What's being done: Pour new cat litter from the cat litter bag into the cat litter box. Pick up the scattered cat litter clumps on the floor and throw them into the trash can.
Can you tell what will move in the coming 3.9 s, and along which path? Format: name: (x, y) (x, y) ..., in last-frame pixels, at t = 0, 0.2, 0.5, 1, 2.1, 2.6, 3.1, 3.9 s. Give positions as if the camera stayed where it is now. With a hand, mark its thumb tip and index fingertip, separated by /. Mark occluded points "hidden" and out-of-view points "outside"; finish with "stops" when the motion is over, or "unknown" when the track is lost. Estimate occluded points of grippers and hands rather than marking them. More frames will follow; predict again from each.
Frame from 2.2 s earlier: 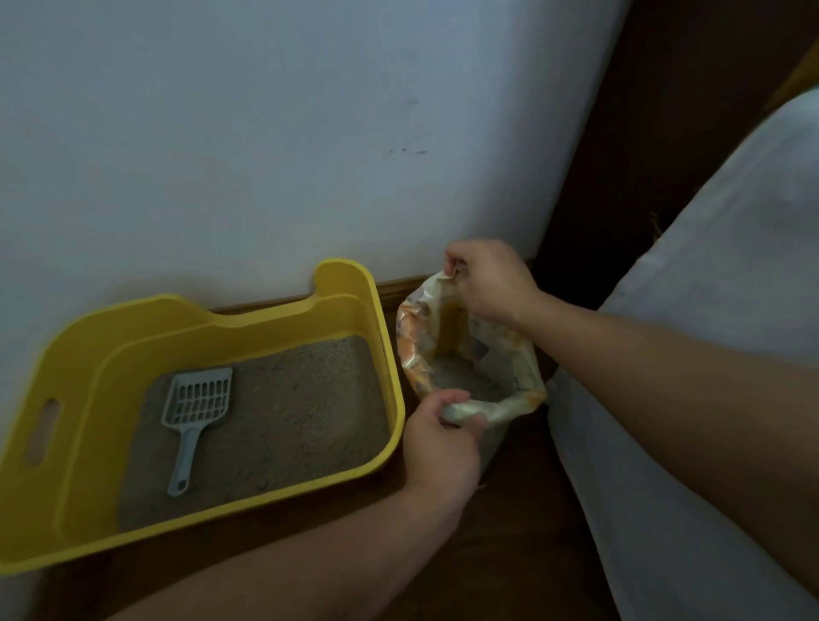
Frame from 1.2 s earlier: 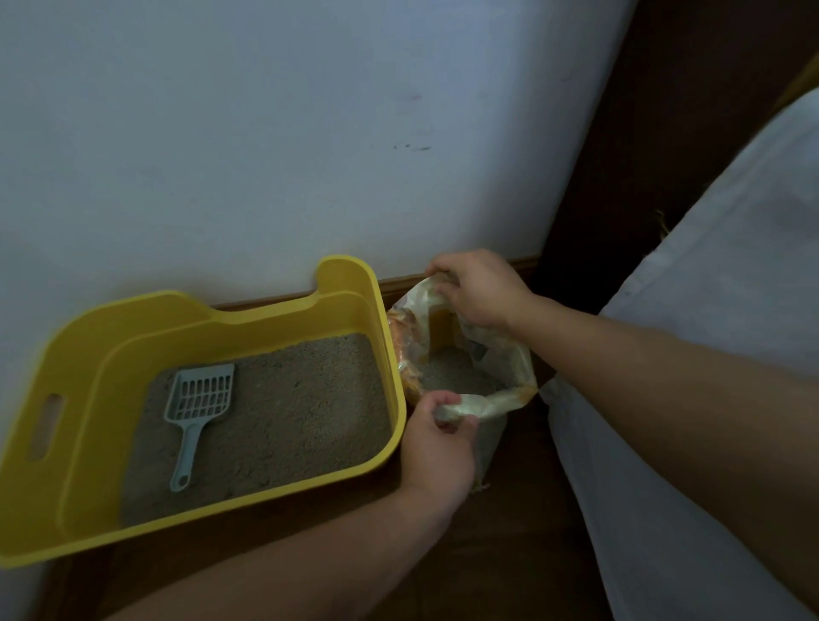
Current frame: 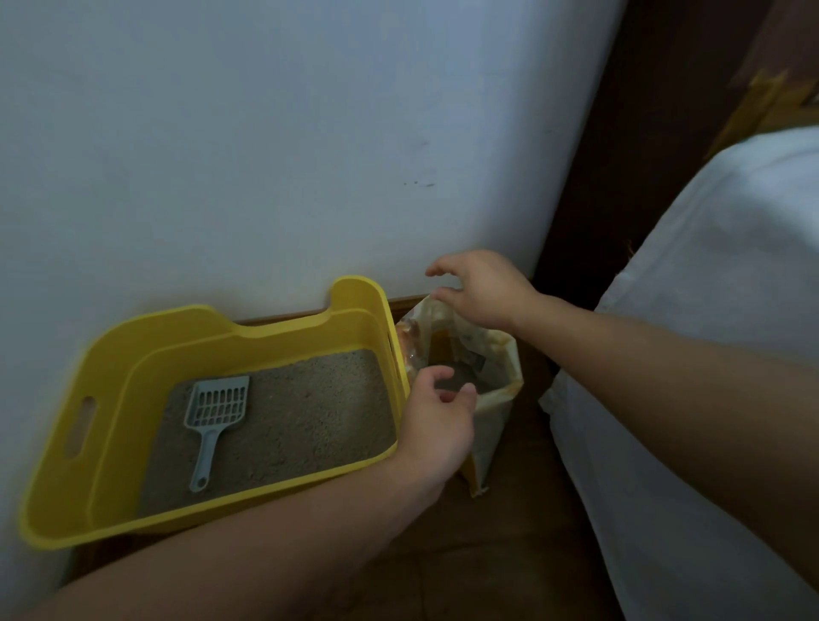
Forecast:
bunch of gray litter clumps: hidden hidden (290, 601) (290, 601) (290, 601) (290, 601) (290, 601) (270, 610)
bunch of gray litter clumps: hidden hidden (302, 601) (302, 601) (302, 601) (302, 601) (302, 601) (310, 585)
left hand: (467, 378)/(453, 360) (447, 366)/(432, 354) (388, 345)/(372, 329) (227, 329)/(210, 298) (192, 536)/(185, 496) (264, 593)/(261, 552) (288, 616)/(287, 588) outside/(261, 612)
right hand: (432, 288)/(427, 268) (421, 288)/(418, 268) (383, 293)/(381, 259) (256, 293)/(260, 256) (192, 529)/(193, 483) (279, 587)/(278, 541) (313, 582)/(302, 538) (310, 592)/(309, 581)

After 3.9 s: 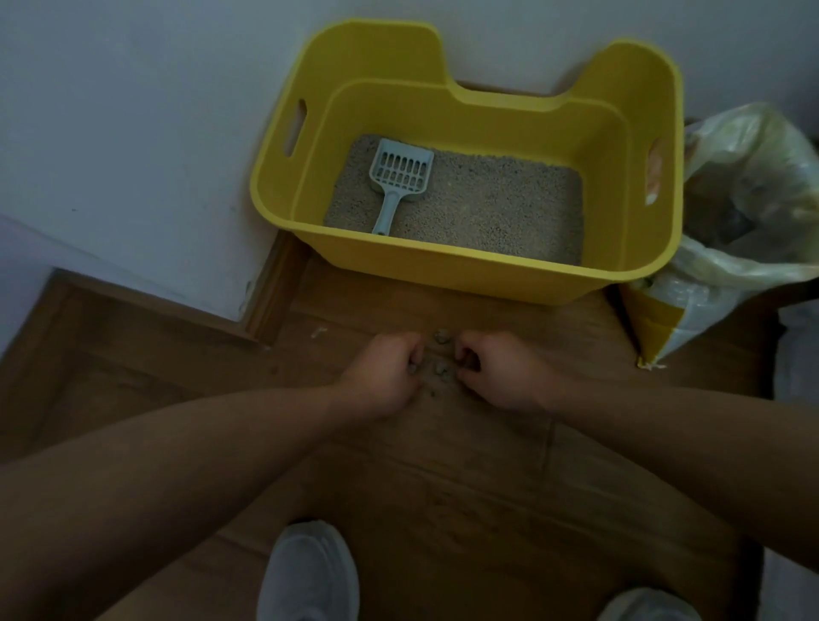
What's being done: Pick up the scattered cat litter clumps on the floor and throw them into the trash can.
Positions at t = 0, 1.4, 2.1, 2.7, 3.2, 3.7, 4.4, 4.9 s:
bunch of gray litter clumps: (416, 366) (421, 344) (436, 340) (430, 336) (450, 338) (488, 359) hidden hidden
bunch of gray litter clumps: (463, 364) (460, 360) (446, 364) (449, 360) (492, 344) (549, 362) hidden hidden
left hand: (416, 373)/(415, 364) (421, 349)/(422, 344) (440, 341)/(450, 332) (434, 340)/(436, 332) (457, 345)/(458, 336) (503, 370)/(506, 352) unknown
right hand: (460, 369)/(460, 361) (454, 366)/(453, 360) (441, 367)/(432, 359) (437, 366)/(436, 362) (479, 353)/(481, 342) (529, 382)/(525, 357) unknown

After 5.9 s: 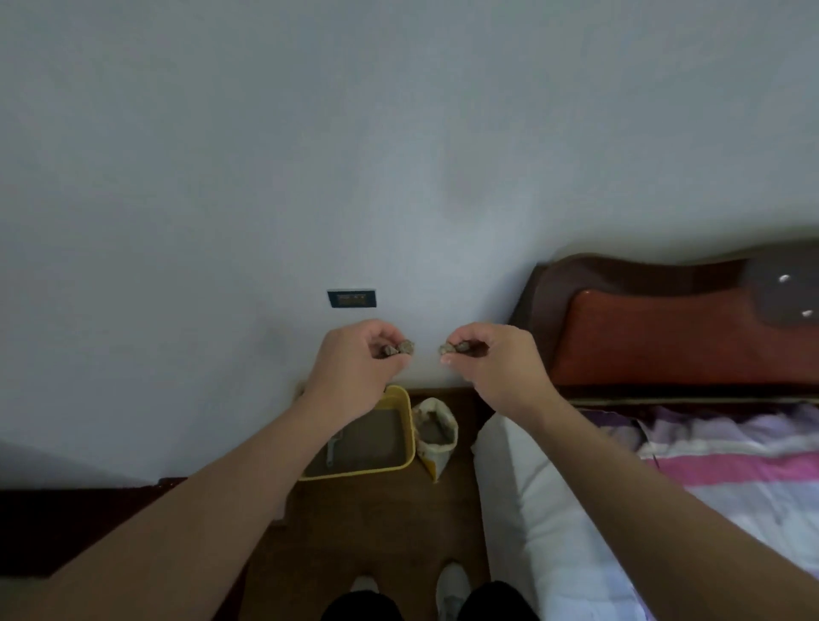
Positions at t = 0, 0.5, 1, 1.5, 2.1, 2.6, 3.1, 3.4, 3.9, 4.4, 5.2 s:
bunch of gray litter clumps: (398, 348) (495, 390) outside outside hidden hidden hidden hidden hidden hidden hidden
bunch of gray litter clumps: (454, 348) (556, 419) outside hidden hidden hidden hidden hidden hidden hidden hidden
left hand: (406, 354)/(407, 340) (505, 401)/(506, 388) outside unknown
right hand: (441, 355)/(445, 345) (536, 420)/(547, 414) outside unknown

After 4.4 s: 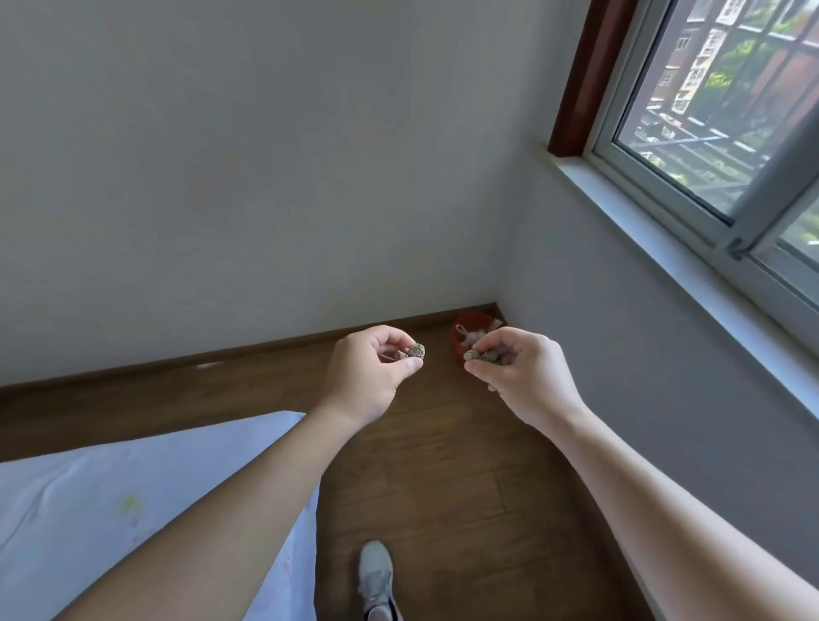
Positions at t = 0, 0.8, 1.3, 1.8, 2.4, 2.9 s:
bunch of gray litter clumps: (409, 352) (461, 215) (480, 201) (477, 224) (478, 284) (478, 314)
bunch of gray litter clumps: (481, 355) (500, 227) (512, 205) (505, 232) (493, 291) (489, 320)
left hand: (419, 361)/(416, 353) (465, 225)/(465, 214) (482, 209)/(484, 200) (479, 230)/(480, 223) (481, 287)/(483, 283) (478, 317)/(481, 313)
right hand: (466, 362)/(473, 356) (491, 232)/(495, 226) (505, 210)/(508, 205) (499, 233)/(502, 231) (488, 292)/(490, 290) (486, 320)/(486, 318)

